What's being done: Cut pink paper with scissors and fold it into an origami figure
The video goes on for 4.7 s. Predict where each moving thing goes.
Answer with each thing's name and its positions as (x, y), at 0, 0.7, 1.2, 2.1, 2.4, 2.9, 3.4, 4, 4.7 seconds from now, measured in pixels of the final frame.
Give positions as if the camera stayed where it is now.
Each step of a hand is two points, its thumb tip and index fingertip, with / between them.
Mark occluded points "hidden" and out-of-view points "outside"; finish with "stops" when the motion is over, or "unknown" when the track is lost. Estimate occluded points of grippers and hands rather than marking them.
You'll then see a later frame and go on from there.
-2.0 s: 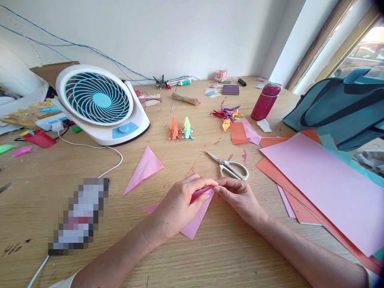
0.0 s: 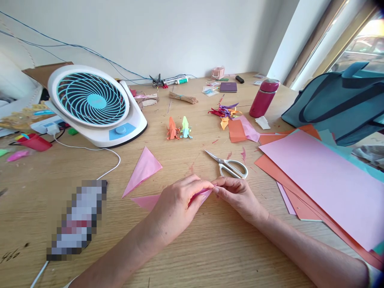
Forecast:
folded pink paper: (153, 202) (146, 194) (140, 207) (199, 199) (200, 199) (200, 199) (200, 197) (160, 193) (161, 194)
left hand: (208, 193)/(216, 191) (201, 202)/(208, 205) (199, 204)/(206, 208) (202, 198)/(205, 202) (203, 199)/(206, 201) (206, 199)/(205, 205) (204, 196)/(202, 201) (203, 197)/(210, 202) (205, 196)/(213, 199)
right hand: (212, 189)/(209, 190) (214, 195)/(212, 194) (215, 199)/(211, 201) (210, 195)/(210, 197) (211, 196)/(211, 198) (211, 196)/(211, 199) (210, 195)/(212, 199) (209, 198)/(212, 201) (211, 196)/(213, 200)

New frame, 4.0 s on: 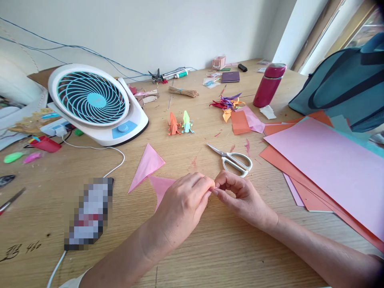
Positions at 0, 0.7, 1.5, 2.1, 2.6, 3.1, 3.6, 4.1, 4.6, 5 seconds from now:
folded pink paper: (162, 188) (162, 189) (160, 187) (156, 190) (157, 188) (156, 188) (155, 187) (198, 188) stops
left hand: (205, 190)/(212, 195) (207, 189)/(216, 193) (207, 189)/(214, 191) (207, 189)/(210, 191) (206, 189)/(212, 193) (207, 189)/(213, 192) (203, 190)/(209, 195) (190, 183)/(190, 189) (186, 181)/(187, 191) (184, 181)/(188, 191)
right hand: (212, 192)/(215, 194) (213, 189)/(215, 193) (213, 188)/(214, 193) (211, 192)/(213, 194) (212, 190)/(213, 194) (212, 192)/(212, 195) (213, 191)/(215, 196) (217, 182)/(220, 189) (218, 182)/(221, 189) (221, 179)/(224, 187)

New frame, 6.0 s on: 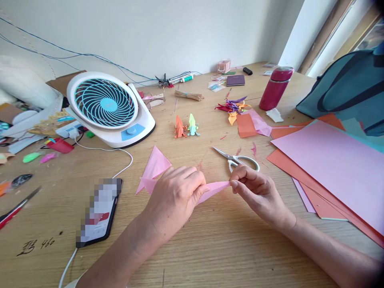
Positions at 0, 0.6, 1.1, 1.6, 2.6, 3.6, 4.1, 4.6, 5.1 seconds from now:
folded pink paper: (210, 190) (208, 195) (206, 196) (205, 197) (211, 198) (211, 200) (197, 199) (195, 202) (190, 199)
left hand: (206, 183)/(198, 195) (204, 186)/(198, 196) (204, 187)/(197, 197) (204, 187)/(196, 198) (210, 193)/(202, 201) (208, 199)/(207, 207) (187, 196)/(183, 206) (184, 195)/(179, 205) (178, 193)/(169, 201)
right hand: (231, 182)/(235, 189) (230, 182)/(235, 191) (229, 183)/(233, 192) (226, 184)/(227, 189) (221, 193)/(226, 200) (216, 203)/(221, 208) (220, 196)/(222, 206) (218, 197)/(225, 207) (218, 194)/(226, 203)

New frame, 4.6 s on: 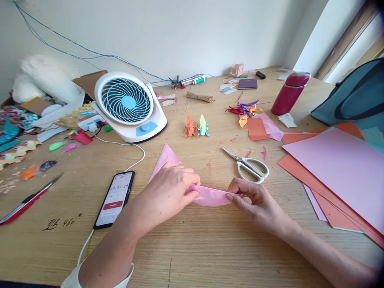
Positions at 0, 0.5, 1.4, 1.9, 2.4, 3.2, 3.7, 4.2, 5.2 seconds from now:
folded pink paper: (205, 196) (200, 193) (204, 210) (204, 208) (199, 194) (199, 194) (198, 193) (198, 193) (203, 203)
left hand: (194, 189)/(190, 197) (189, 186)/(181, 193) (191, 196)/(189, 201) (195, 189)/(196, 191) (210, 229)/(217, 209) (224, 241)/(221, 207) (227, 248)/(218, 204) (224, 253)/(215, 205) (201, 226)/(199, 205)
right hand: (227, 194)/(234, 204) (227, 191)/(234, 201) (232, 206)/(236, 214) (229, 208)/(214, 205) (227, 210)/(217, 209) (239, 216)/(220, 207) (239, 218)/(218, 204) (238, 217)/(219, 206) (237, 216)/(221, 208)

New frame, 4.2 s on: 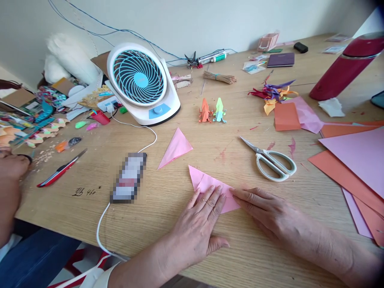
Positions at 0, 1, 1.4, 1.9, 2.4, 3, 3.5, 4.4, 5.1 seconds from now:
folded pink paper: (208, 182) (213, 194) (218, 200) (228, 219) (241, 203) (246, 172) (238, 175) (230, 201) (232, 191)
left hand: (231, 246)/(225, 197) (208, 216)/(208, 194) (213, 191)/(213, 183) (223, 209)/(220, 211) (235, 200)/(214, 201) (251, 185)/(245, 185) (248, 184)/(242, 186) (209, 153)/(204, 162) (214, 155)/(212, 164)
right hand: (251, 214)/(230, 199) (250, 212)/(231, 201) (251, 207)/(235, 203) (246, 208)/(248, 211) (265, 189)/(263, 189) (246, 193)/(252, 200) (244, 198)/(238, 195) (239, 220)/(239, 222) (241, 209)/(237, 208)

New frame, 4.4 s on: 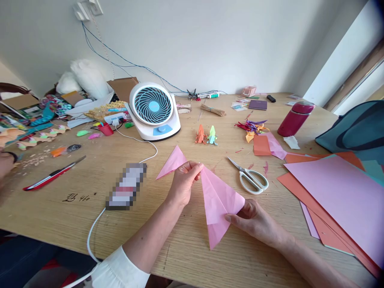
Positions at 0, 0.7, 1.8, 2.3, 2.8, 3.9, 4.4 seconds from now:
folded pink paper: (218, 203) (220, 195) (217, 209) (215, 209) (216, 208) (220, 205) (222, 208)
left hand: (205, 165)/(200, 172) (208, 167)/(206, 174) (216, 192)/(219, 177) (214, 190)/(219, 182) (212, 190)/(216, 181) (215, 195)/(215, 182) (220, 196)/(215, 181)
right hand: (224, 219)/(225, 224) (226, 209)/(224, 212) (229, 206)/(219, 200) (225, 207)/(213, 195) (225, 209)/(216, 205) (229, 233)/(238, 242) (242, 234)/(233, 230)

